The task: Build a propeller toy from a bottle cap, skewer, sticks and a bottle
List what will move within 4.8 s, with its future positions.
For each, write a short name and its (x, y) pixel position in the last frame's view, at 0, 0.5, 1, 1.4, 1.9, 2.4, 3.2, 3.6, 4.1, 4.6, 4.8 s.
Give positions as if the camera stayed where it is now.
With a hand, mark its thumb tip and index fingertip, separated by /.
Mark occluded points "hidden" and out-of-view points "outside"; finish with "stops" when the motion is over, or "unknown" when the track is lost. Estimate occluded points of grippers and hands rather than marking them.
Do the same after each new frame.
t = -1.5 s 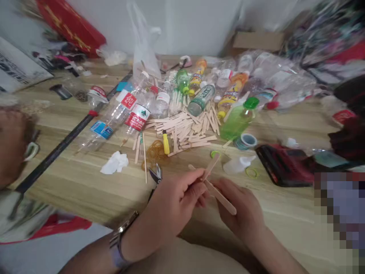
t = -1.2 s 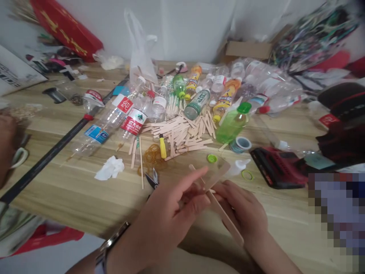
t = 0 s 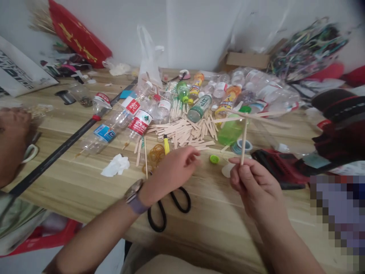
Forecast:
wooden stick propeller on a skewer: (245, 133) (269, 129) (287, 143) (301, 151) (231, 167) (222, 181) (216, 186) (215, 187) (211, 189) (255, 152) (239, 142)
lime green bottle cap: (214, 159) (213, 177) (212, 207) (212, 213) (210, 214) (205, 209) (207, 203) (206, 202) (204, 202) (187, 196) (171, 186)
right hand: (240, 164)/(229, 162) (254, 164)/(243, 162) (253, 175)/(247, 173) (248, 180)/(245, 180) (215, 201)/(209, 202) (207, 197)/(200, 199) (212, 191)/(204, 191) (212, 192)/(200, 187) (213, 194)/(199, 186) (256, 138)/(253, 147) (248, 119)/(246, 129)

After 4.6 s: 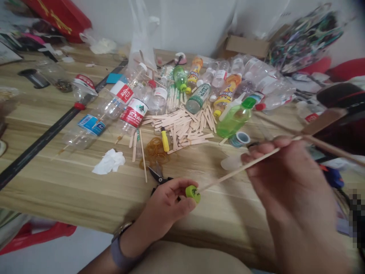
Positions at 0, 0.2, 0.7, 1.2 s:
wooden stick propeller on a skewer: (274, 151) (256, 140) (197, 157) (190, 155)
lime green bottle cap: (193, 194) (175, 185) (159, 175) (171, 171)
left hand: (200, 202)/(198, 188) (180, 191)/(179, 176) (157, 179)/(167, 163) (170, 172)/(179, 162)
right hand: (279, 137)/(271, 146) (269, 114)/(266, 126) (190, 144)/(198, 157) (194, 162)/(193, 170)

